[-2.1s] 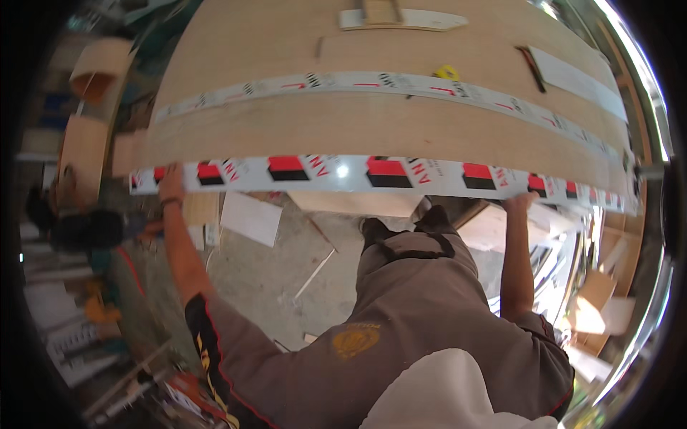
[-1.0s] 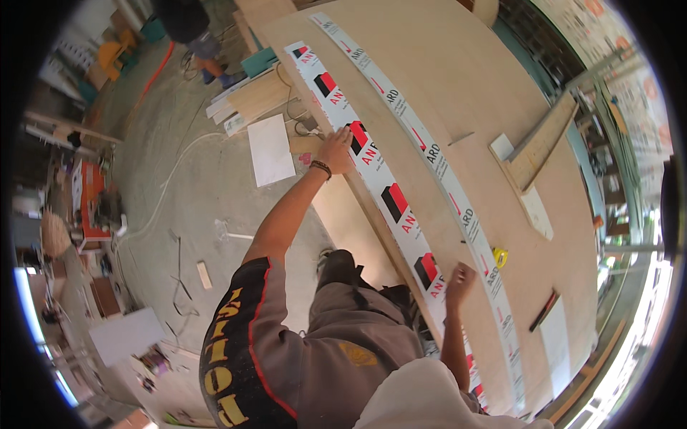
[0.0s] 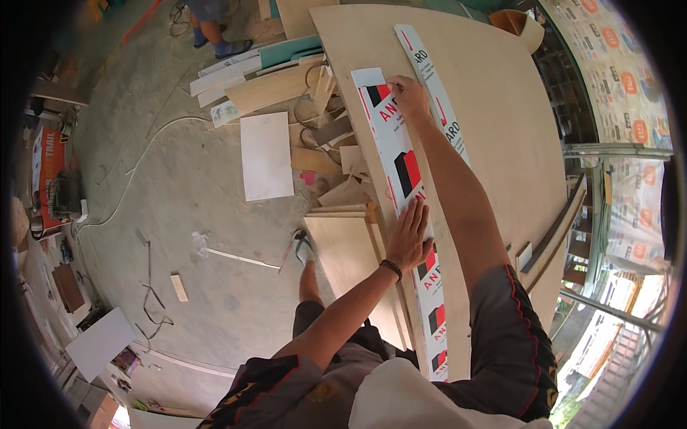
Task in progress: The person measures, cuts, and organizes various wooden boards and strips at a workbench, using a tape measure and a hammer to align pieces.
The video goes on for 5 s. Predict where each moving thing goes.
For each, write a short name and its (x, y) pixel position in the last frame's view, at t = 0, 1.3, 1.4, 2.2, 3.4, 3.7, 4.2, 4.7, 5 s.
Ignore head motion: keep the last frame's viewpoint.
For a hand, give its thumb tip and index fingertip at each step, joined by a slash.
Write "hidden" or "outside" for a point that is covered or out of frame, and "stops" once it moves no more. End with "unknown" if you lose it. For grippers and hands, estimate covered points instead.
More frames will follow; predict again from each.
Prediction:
long white board strip: (419, 220) (416, 255) (418, 263) (421, 319) (430, 358) (430, 360) (436, 379) (427, 333) (435, 344)
red and black printed protective film: (408, 177) (403, 161) (408, 175) (434, 293) (433, 366) (422, 384) (443, 419) (447, 398) (439, 381)
left hand: (434, 239)/(425, 207) (427, 240)/(424, 212) (428, 240)/(425, 214) (425, 214)/(407, 178) (441, 321)/(447, 304) (441, 319)/(445, 304) (431, 363)/(450, 348) (419, 366)/(443, 353) (429, 347)/(451, 334)
right hand: (394, 86)/(391, 83) (388, 161)/(389, 163) (400, 186)/(399, 188) (444, 308)/(438, 302) (433, 345)/(435, 345) (419, 403)/(419, 403) (447, 414)/(449, 414) (441, 390)/(443, 391) (432, 367)/(437, 365)

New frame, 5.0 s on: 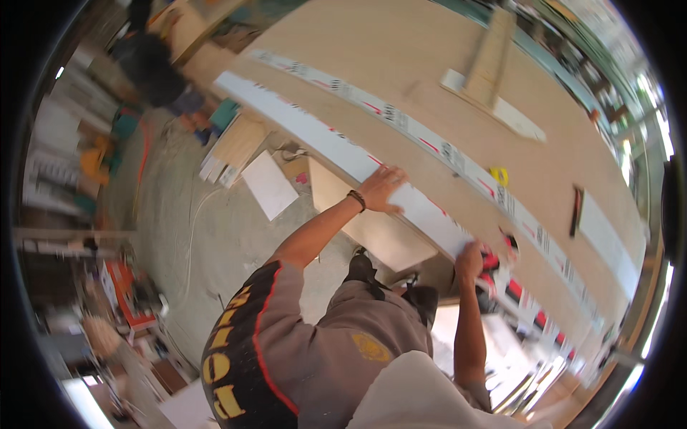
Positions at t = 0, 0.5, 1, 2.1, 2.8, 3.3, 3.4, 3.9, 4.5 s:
long white board strip: (408, 201) (468, 257) (479, 261) (513, 291) (535, 310) (533, 312) (532, 312) (478, 274) (454, 244)
red and black printed protective film: (494, 261) (497, 253) (560, 327) (585, 357) (573, 346) (581, 385) (575, 391) hidden hidden
left hand: (401, 207)/(407, 177) (438, 208)/(436, 190) (465, 228)/(467, 209) (529, 293)/(537, 277) (544, 331)/(557, 323) (542, 337)/(555, 330) (543, 333)/(556, 325) (548, 313)/(559, 302) (440, 252)/(452, 216)
right hand: (468, 247)/(475, 242) (482, 260)/(485, 259) (567, 327)/(571, 329) (616, 366)/(613, 366) (568, 345)/(568, 345) (581, 404)/(577, 408) (573, 399)/(572, 404) (539, 327)/(555, 326) (502, 293)/(517, 271)

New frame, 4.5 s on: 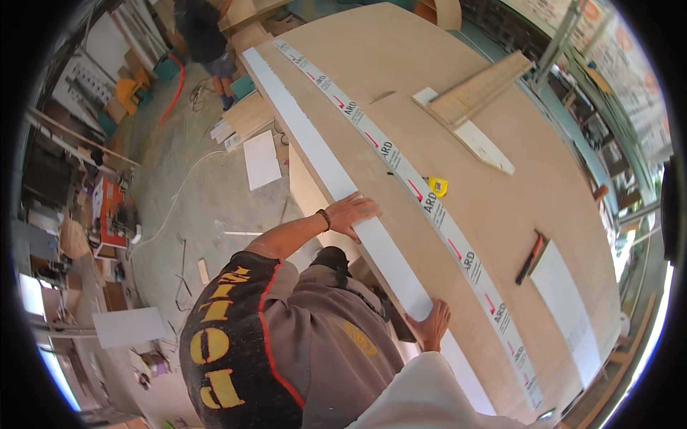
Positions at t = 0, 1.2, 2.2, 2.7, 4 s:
long white board strip: (378, 245) (360, 212) (364, 219) (372, 219) (338, 144)
red and black printed protective film: hidden (361, 213) (365, 219) (372, 219) (301, 102)
left hand: (357, 243)/(380, 213) (361, 237)/(376, 231) (364, 266)/(386, 233) (381, 270)/(397, 246) (230, 242)/(232, 249)
right hand: (410, 316)/(434, 298) (432, 345)/(436, 333) (432, 367)/(457, 353) (434, 343)/(457, 330) (266, 95)/(270, 98)

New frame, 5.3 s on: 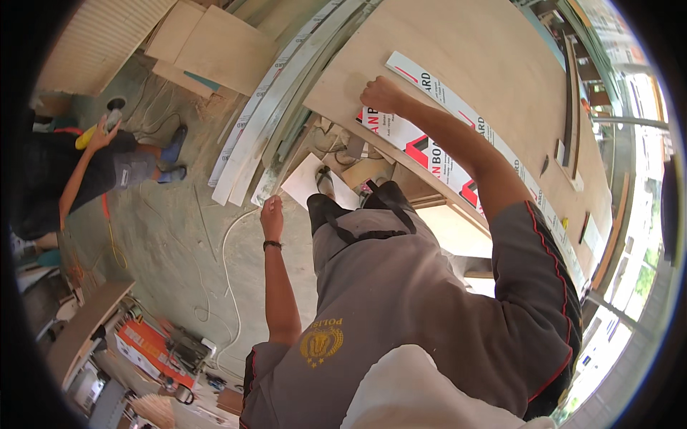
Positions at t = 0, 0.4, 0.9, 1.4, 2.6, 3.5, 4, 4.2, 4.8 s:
long white board strip: (478, 195) (465, 198) (467, 197) (467, 198) (489, 219) (480, 206) (478, 200) (476, 194) (490, 225)
red and black printed protective film: (440, 163) (436, 166) (436, 167) (423, 161) (483, 219) (485, 239) (490, 231) (495, 227) (515, 286)
left hand: (278, 197)/(278, 197) (329, 157)/(327, 151) (355, 130)/(349, 122) (367, 124)/(354, 107) (375, 129)/(362, 106) (455, 173)/(455, 152) (489, 212)/(497, 196) (507, 214)/(513, 200) (506, 212)/(511, 196)
right hand: (370, 101)/(372, 101) (377, 103)/(377, 101) (366, 99)/(370, 100) (381, 113)/(383, 108) (529, 251)/(529, 248) (512, 279)/(510, 279) (515, 249)/(519, 253) (510, 232)/(513, 238) (545, 322)/(543, 324)

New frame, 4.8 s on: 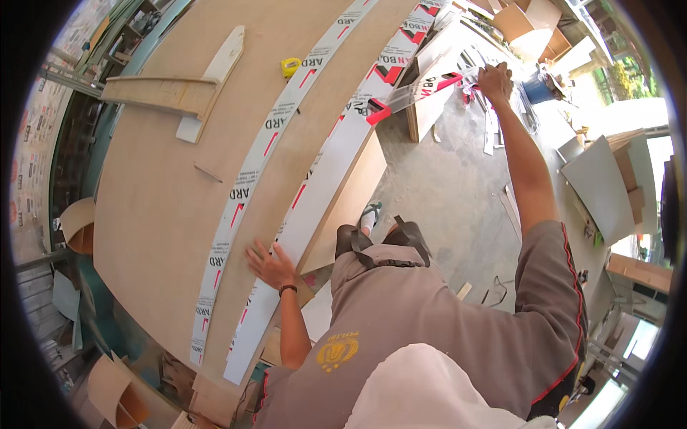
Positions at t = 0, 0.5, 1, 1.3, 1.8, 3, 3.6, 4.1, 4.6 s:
long white board strip: (331, 166) (356, 134) (400, 65) (393, 72) outside outside outside outside outside
red and black printed protective film: (429, 88) (370, 126) (466, 30) (439, 11) (435, 23) (439, 11) outside outside outside
left hand: (273, 245)/(253, 241) (324, 168)/(304, 158) (346, 119)/(314, 121) (339, 121)/(316, 119) (410, 38)/(393, 29) (435, 17)/(419, 8) (437, 11)/(422, 3) outside outside
right hand: (482, 66)/(487, 68) (358, 125)/(368, 115) (503, 18)/(513, 21) (450, 14)/(454, 7) (421, 37)/(427, 36) (446, 9)/(446, 9) outside outside outside

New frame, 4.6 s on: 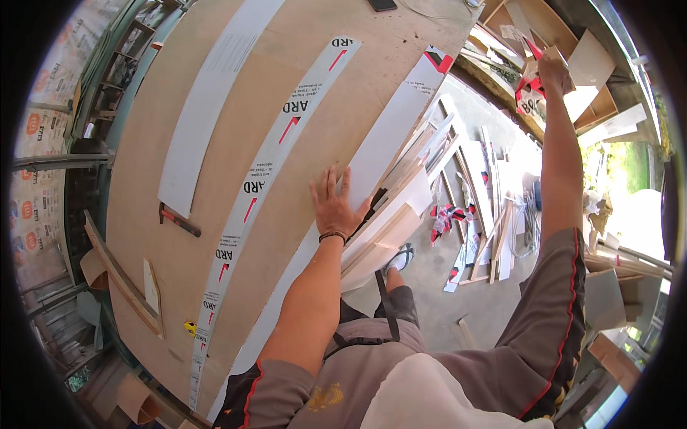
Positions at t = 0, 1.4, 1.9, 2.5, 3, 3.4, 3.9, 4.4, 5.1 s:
long white board strip: (322, 236) (259, 340) (249, 357) (229, 341) (216, 252) stops
long board strip with red and black printed film: hidden hidden hidden (251, 352) (249, 353) (243, 352) (233, 378) (231, 409) (223, 402)
left hand: (370, 199)/(348, 168) (269, 347)/(246, 352) (256, 362)/(245, 368) (235, 356)/(225, 360) (255, 362)/(242, 365) (351, 381)/(354, 380) (365, 381)/(367, 377) (348, 420)/(351, 416) (326, 422)/(329, 420)
right hand: (542, 60)/(547, 66) (304, 308)/(286, 291) (289, 310)/(262, 296) (256, 302)/(239, 292) (280, 326)/(258, 318) (276, 320)/(258, 314) (264, 365)/(254, 361) (251, 419)/(248, 416) (207, 411)/(208, 408)

